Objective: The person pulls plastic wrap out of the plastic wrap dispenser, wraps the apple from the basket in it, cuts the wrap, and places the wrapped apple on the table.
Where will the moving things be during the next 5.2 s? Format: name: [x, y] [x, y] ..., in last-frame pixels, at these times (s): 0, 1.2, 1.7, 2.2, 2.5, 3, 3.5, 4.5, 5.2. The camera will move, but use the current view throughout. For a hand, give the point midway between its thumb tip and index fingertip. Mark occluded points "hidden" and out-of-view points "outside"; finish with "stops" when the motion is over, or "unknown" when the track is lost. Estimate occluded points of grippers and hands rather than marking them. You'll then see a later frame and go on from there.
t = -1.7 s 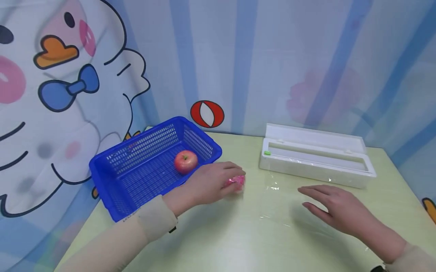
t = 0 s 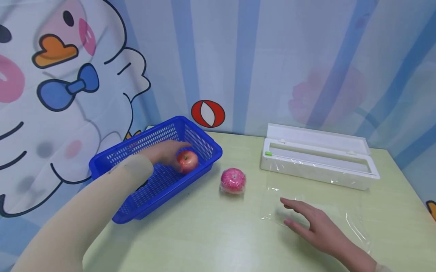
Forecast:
red apple: [187, 162] [185, 151] [197, 137] [231, 157] [247, 171] [261, 185] [269, 190] [289, 192] [312, 188]
left hand: [189, 155] [188, 150] [201, 139] [232, 157] [247, 169] [259, 182] [266, 184] [282, 188] [302, 185]
right hand: [278, 205] [275, 205] [273, 199] [273, 184] [271, 177] [264, 179] [268, 181] [291, 184] [309, 185]

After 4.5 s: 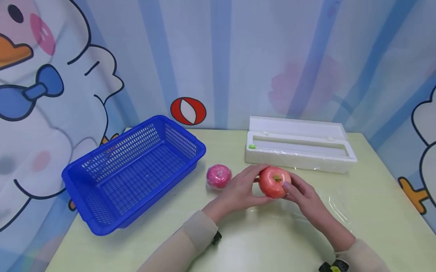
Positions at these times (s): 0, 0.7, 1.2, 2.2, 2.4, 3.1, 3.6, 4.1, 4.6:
red apple: [275, 182] [296, 177] [299, 179] stops
clear plastic wrap sheet: [317, 192] [317, 192] [317, 192] [317, 192] [317, 192] [317, 192] [317, 192] [317, 192] [297, 202]
left hand: [268, 179] [286, 174] [289, 175] [289, 178] [284, 178] [266, 194] [257, 204] [252, 204] [247, 202]
right hand: [275, 175] [292, 174] [296, 176] [297, 179] [297, 179] [308, 198] [309, 210] [316, 216] [320, 219]

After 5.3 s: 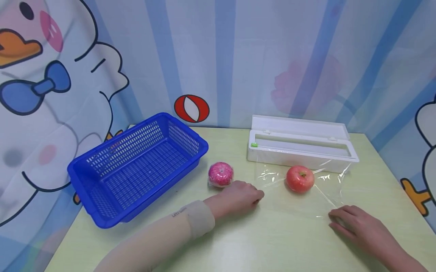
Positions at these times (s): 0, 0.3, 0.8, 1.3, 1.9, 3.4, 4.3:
clear plastic wrap sheet: [299, 193] [299, 190] [301, 183] [300, 175] stops
left hand: [252, 196] [255, 191] [259, 181] [257, 169] [272, 166] [297, 173] [300, 168]
right hand: [319, 216] [317, 213] [324, 204] [323, 182] [317, 176] [301, 179] [295, 174]

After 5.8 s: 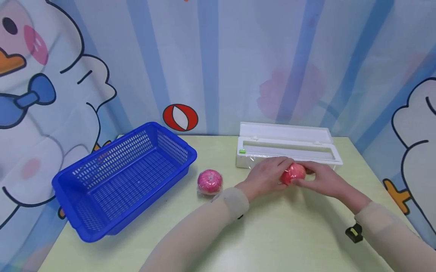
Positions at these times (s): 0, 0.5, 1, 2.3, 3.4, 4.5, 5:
red apple: [292, 174] [292, 168] [291, 164] [296, 154] [299, 148] [306, 120] [311, 108]
clear plastic wrap sheet: [292, 171] [292, 166] [291, 162] [294, 153] [297, 147] [304, 125] [307, 119]
left hand: [284, 170] [287, 166] [285, 160] [285, 151] [289, 145] [295, 122] [299, 112]
right hand: [285, 170] [291, 169] [287, 163] [287, 153] [290, 147] [296, 123] [300, 112]

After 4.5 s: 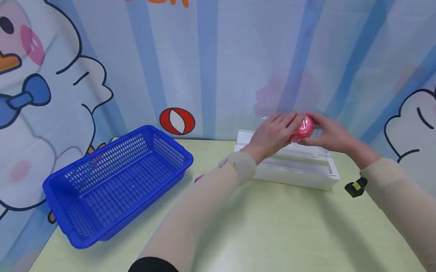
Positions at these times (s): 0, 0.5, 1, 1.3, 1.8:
red apple: [302, 127] [307, 115] [313, 102] [315, 95] hidden
clear plastic wrap sheet: [300, 131] [303, 126] [305, 119] [306, 115] hidden
left hand: [291, 128] [295, 119] [300, 108] [302, 102] unknown
right hand: [292, 129] [297, 119] [302, 107] [304, 100] unknown

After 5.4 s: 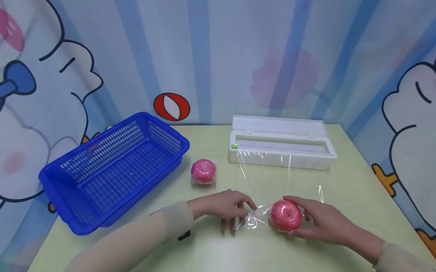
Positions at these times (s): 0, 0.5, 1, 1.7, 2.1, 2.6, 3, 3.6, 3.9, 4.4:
red apple: [286, 215] [285, 214] [287, 214] [286, 213] [286, 213] [286, 214] [286, 213] [285, 212] [286, 209] [285, 203]
clear plastic wrap sheet: [282, 192] [281, 189] [282, 187] [286, 190] [285, 190] [286, 190] [287, 190] [284, 188] [282, 185] [283, 181]
left hand: [248, 207] [270, 202] [285, 210] [284, 210] [285, 210] [284, 210] [284, 210] [284, 209] [284, 203] [279, 195]
right hand: [280, 210] [279, 208] [288, 210] [312, 224] [317, 222] [323, 224] [327, 220] [308, 207] [293, 208] [285, 202]

